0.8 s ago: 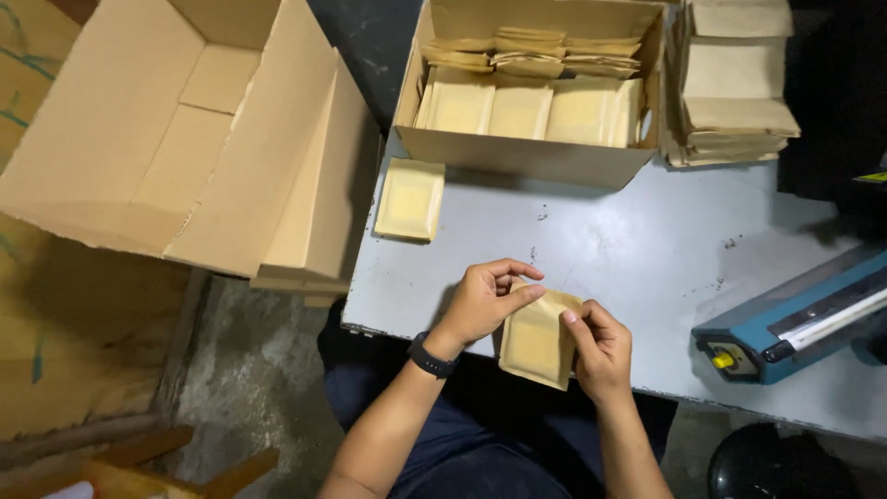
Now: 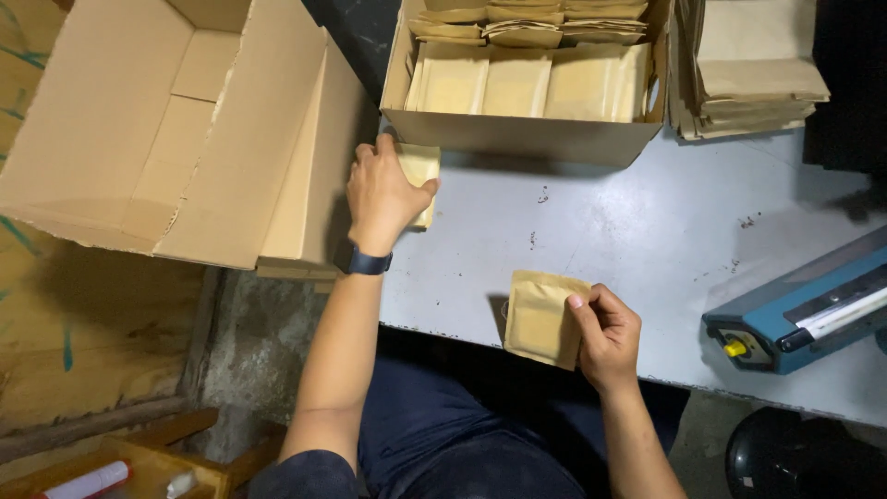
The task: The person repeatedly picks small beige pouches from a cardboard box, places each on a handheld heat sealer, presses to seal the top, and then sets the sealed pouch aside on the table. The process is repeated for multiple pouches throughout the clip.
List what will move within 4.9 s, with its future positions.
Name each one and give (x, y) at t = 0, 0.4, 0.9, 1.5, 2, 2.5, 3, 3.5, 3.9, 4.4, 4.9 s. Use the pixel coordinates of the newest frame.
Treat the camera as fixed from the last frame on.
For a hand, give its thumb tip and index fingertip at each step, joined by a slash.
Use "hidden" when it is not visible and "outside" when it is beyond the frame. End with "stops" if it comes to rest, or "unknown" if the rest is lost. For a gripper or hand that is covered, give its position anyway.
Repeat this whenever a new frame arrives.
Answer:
small beige paper pouch: (545, 319) (547, 318) (546, 317) (552, 298) (589, 288) (746, 243) (837, 239) stops
blue heat sealer with black handle: (818, 308) (818, 308) (818, 308) (818, 308) (818, 308) (818, 308) (849, 266) (814, 270) stops
left hand: (433, 189)/(389, 146) (433, 188)/(388, 145) (438, 189)/(387, 143) (524, 284)/(520, 237) (573, 277)/(564, 251) (754, 228)/(738, 208) (869, 245)/(850, 198) (865, 247)/(857, 197) (861, 245)/(856, 195) (858, 243)/(852, 194) (857, 244)/(842, 200)
right hand: (577, 296)/(576, 320) (576, 293)/(578, 321) (580, 293)/(578, 320) (595, 300)/(589, 314) (646, 307)/(613, 317) (823, 415)/(838, 405) (884, 341)/outside (809, 335)/(884, 324) (798, 336)/(870, 323) (790, 333)/(861, 323) (790, 333)/(860, 322)

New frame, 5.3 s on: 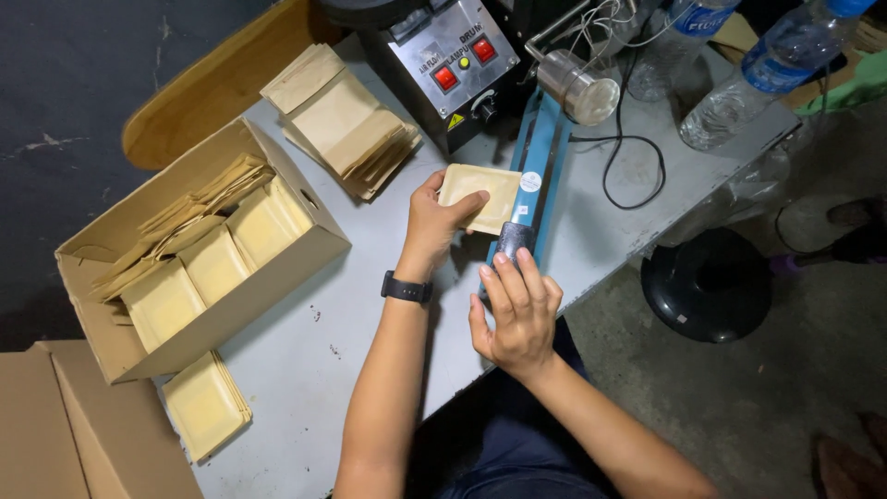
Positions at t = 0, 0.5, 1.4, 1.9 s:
blue heat sealer with black handle: (527, 198) (531, 194) (539, 186) (539, 187)

